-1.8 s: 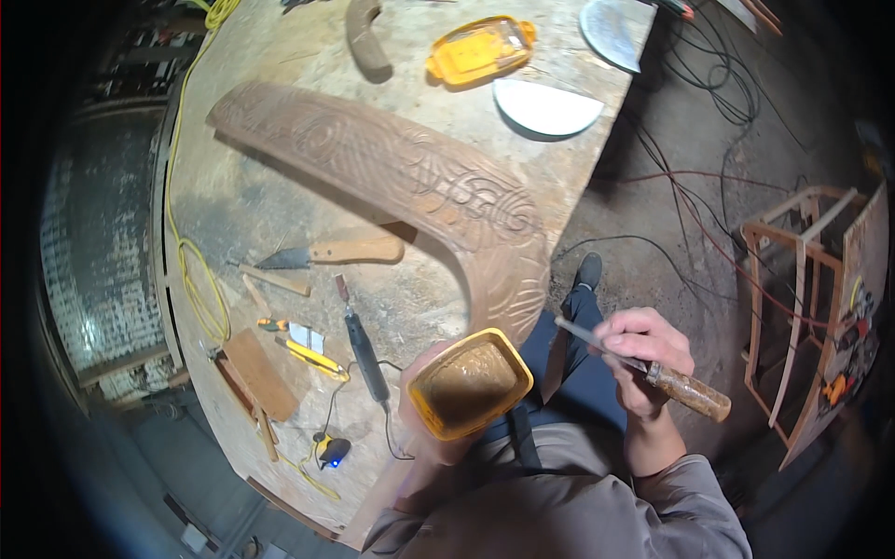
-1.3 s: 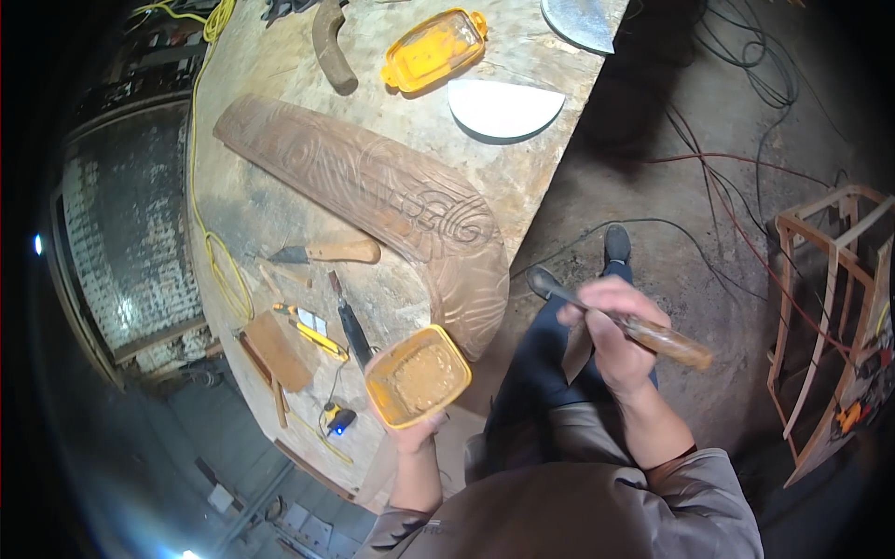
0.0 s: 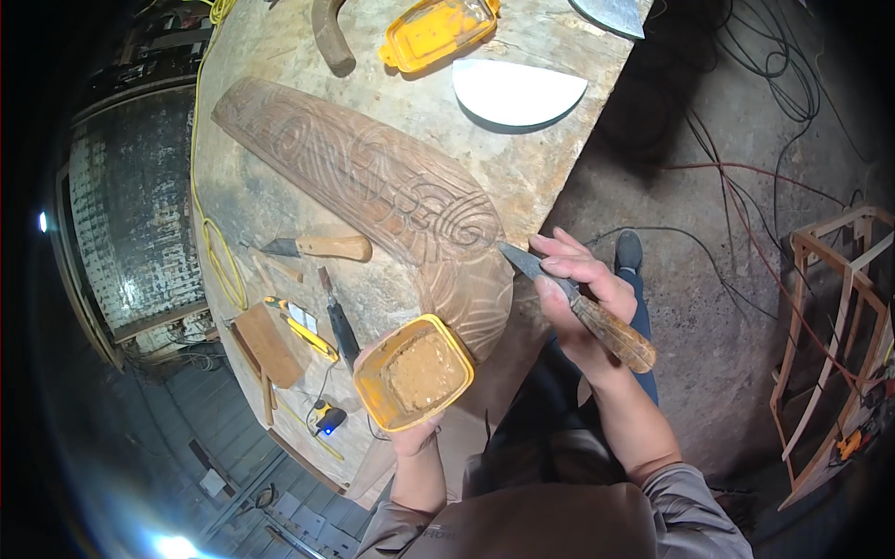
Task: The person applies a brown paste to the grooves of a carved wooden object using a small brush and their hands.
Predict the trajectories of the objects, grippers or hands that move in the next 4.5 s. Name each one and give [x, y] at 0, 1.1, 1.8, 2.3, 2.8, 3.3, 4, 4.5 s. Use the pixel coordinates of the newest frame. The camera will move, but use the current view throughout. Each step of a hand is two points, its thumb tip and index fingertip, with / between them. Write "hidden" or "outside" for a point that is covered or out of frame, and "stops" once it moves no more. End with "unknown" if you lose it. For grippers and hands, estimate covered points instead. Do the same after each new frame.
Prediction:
yellow tub of brown paste: [414, 373] [414, 374] [414, 371] [429, 362] [447, 394] [444, 390] [462, 435] [400, 460]
putty knife with stained wooden handle: [582, 307] [571, 314] [576, 312] [600, 391] [537, 409] [641, 353] [581, 194] [478, 327]
left hand: [438, 414]/[371, 343] [438, 413]/[375, 342] [438, 410]/[381, 341] [462, 384]/[391, 334] [489, 411]/[427, 359] [475, 409]/[422, 355] [481, 446]/[423, 411] [417, 475]/[395, 463]
right hand: [536, 280]/[551, 263] [533, 285]/[549, 271] [538, 285]/[553, 279] [547, 375]/[566, 355] [483, 395]/[495, 389] [586, 346]/[602, 332] [534, 198]/[516, 182] [428, 302]/[406, 304]

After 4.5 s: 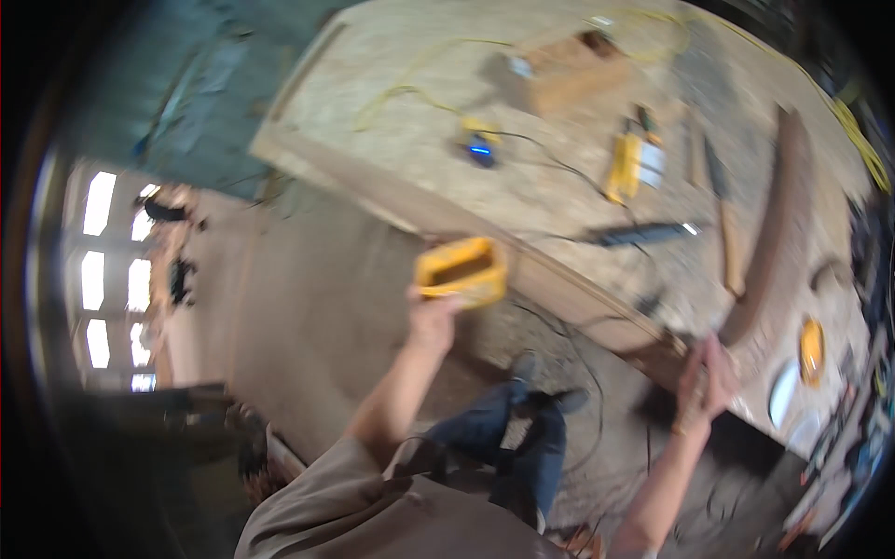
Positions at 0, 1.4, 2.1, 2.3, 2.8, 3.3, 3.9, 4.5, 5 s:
yellow tub of brown paste: [460, 274] [589, 329] [583, 332] [580, 349] [590, 360] [593, 363] [588, 361] stops
putty knife with stained wooden handle: [696, 391] [737, 423] [662, 506] [646, 485] [646, 452] [644, 451] [642, 442] stops
left hand: [452, 304]/[444, 261] [568, 360]/[582, 297] [555, 363]/[583, 296] [565, 380]/[588, 304] [583, 386]/[615, 337] [580, 394]/[619, 340] [575, 389]/[616, 341] [578, 390]/[618, 340] [572, 387]/[613, 335]
right hand: [700, 346]/[706, 335] [721, 419]/[726, 409] [664, 480]/[673, 472] [663, 454]/[678, 460] [661, 434]/[677, 436] [659, 436]/[674, 436] [657, 428]/[672, 430] stops

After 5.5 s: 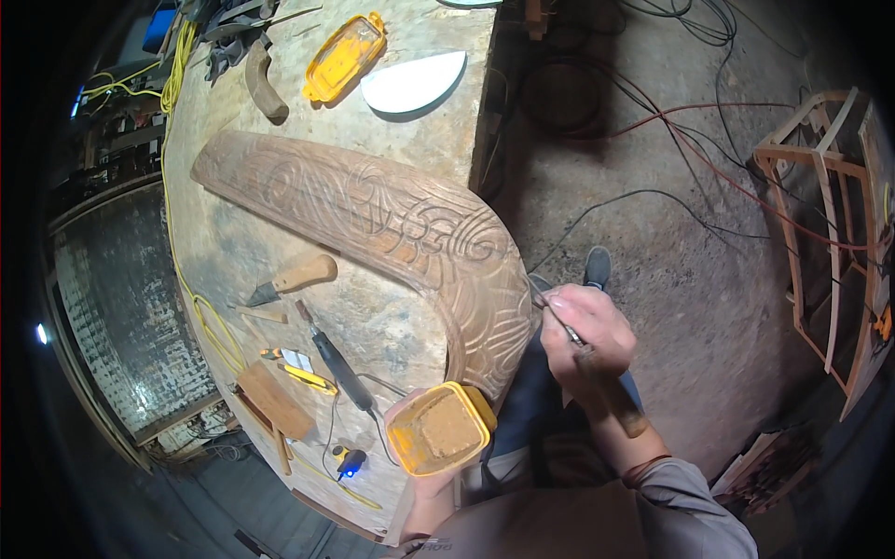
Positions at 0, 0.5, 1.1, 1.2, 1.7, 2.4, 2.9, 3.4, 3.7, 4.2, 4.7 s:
yellow tub of brown paste: [439, 430] [439, 432] [437, 432] [437, 434] [436, 432] [430, 429] [403, 420] [402, 411] [429, 425] [434, 429] hidden
putty knife with stained wooden handle: [585, 352] [557, 347] [533, 345] [525, 346] [528, 348] [582, 389] [612, 413] [575, 372] [528, 352] [520, 352] [611, 304]
left hand: [476, 446]/[406, 399] [472, 457]/[406, 401] [474, 453]/[409, 401] [475, 449]/[411, 400] [474, 448]/[409, 401] [459, 457]/[396, 398] [441, 439]/[357, 405] [417, 445]/[367, 395] [447, 456]/[397, 405] [459, 455]/[404, 404] unknown
right hand: [554, 313]/[557, 305] [517, 340]/[547, 301] [493, 334]/[523, 302] [498, 329]/[518, 306] [511, 322]/[519, 304] [534, 389]/[543, 363] [555, 424]/[554, 415] [538, 335]/[551, 309] [512, 319]/[525, 295] [509, 320]/[516, 294] [574, 287]/[576, 268]

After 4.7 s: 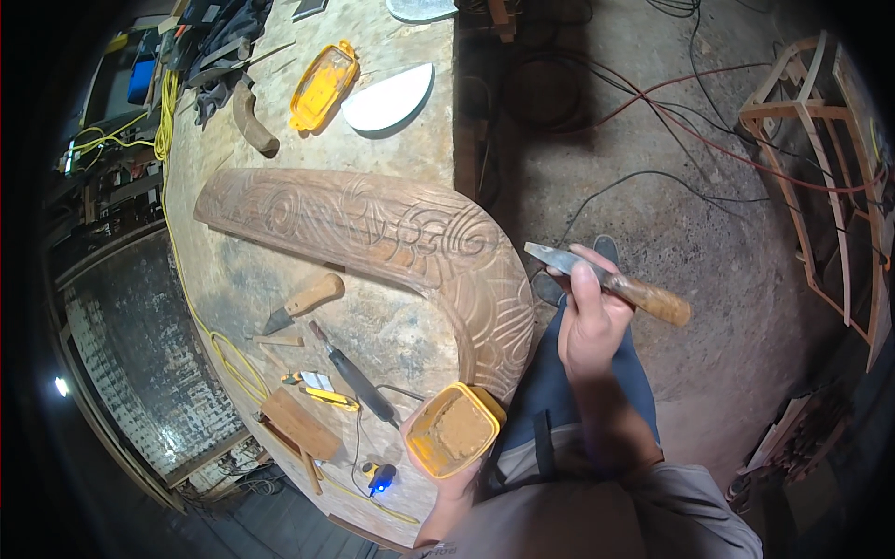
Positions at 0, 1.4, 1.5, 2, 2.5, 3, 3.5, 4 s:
yellow tub of brown paste: hidden [448, 434] [452, 431] [463, 431] [473, 429] [470, 427] [487, 440] [541, 418]
putty knife with stained wooden handle: [610, 282] [582, 240] [599, 238] [585, 331] [573, 283] [547, 447] [672, 351] [560, 232]
right hand: [571, 271]/[571, 252] [549, 237]/[545, 223] [557, 236]/[556, 224] [537, 303]/[540, 292] [522, 269]/[523, 256] [529, 441]/[520, 440] [601, 367]/[597, 359] [514, 254]/[496, 239]

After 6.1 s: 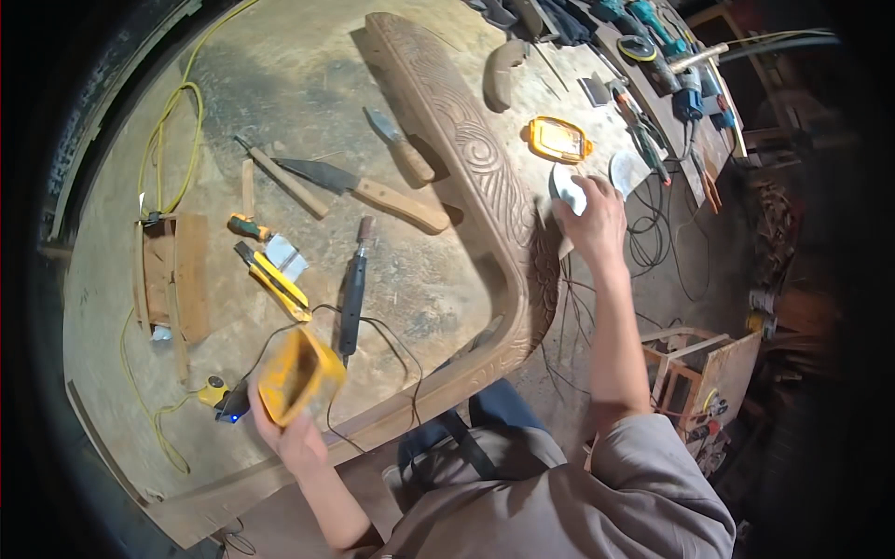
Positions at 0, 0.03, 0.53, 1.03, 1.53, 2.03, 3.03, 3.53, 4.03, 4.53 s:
yellow tub of brown paste: [299, 377] [307, 384] [396, 425] [530, 399] [553, 401] [555, 399] [539, 373] [495, 412] [414, 393] [488, 378]
putty knife with stained wooden handle: [400, 147] [400, 147] [400, 147] [400, 147] [400, 147] [400, 147] [400, 147] [400, 147] [464, 141] [554, 390]
yellow plastic lid: [557, 140] [557, 140] [546, 130] [553, 360] [564, 382] [559, 378] [583, 160] stops
left hand: [303, 411]/[261, 365] [310, 418]/[272, 369] [359, 441]/[368, 392] [537, 413]/[490, 371] [561, 407]/[523, 376] [565, 399]/[518, 364] [559, 401]/[500, 356] [510, 446]/[457, 390] [417, 431]/[376, 369] [504, 403]/[479, 345]
right hand: [565, 201]/[578, 177] [567, 201]/[584, 176] [551, 130]/[565, 104] [564, 372]/[562, 340] [572, 411]/[555, 351] [571, 406]/[550, 352] [587, 301]/[590, 288] [477, 225]/[463, 214] [444, 151]/[455, 134] [537, 389]/[545, 382]

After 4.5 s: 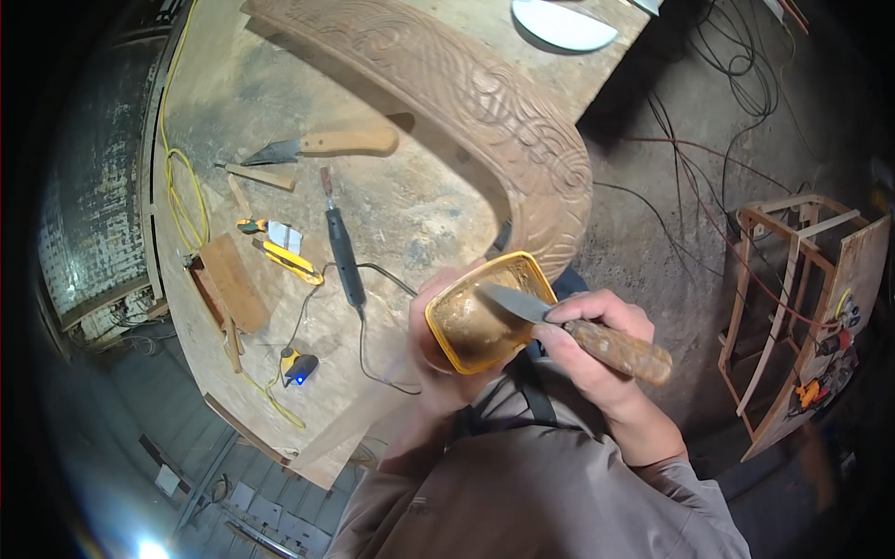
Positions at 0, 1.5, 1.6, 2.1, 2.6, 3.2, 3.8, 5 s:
yellow tub of brown paste: [488, 314] hidden [500, 323] [443, 325] [450, 331] [448, 333] [455, 304] [480, 322]
putty knife with stained wooden handle: [573, 330] [581, 336] [584, 334] [574, 317] [542, 285] [537, 287] [591, 349] [554, 347]
right hand: [544, 331]/[559, 317] [543, 329]/[555, 315] [551, 330]/[562, 313] [556, 273]/[569, 265] [530, 261]/[532, 256] [527, 261]/[529, 254] [542, 328]/[567, 315] [514, 332]/[533, 318]

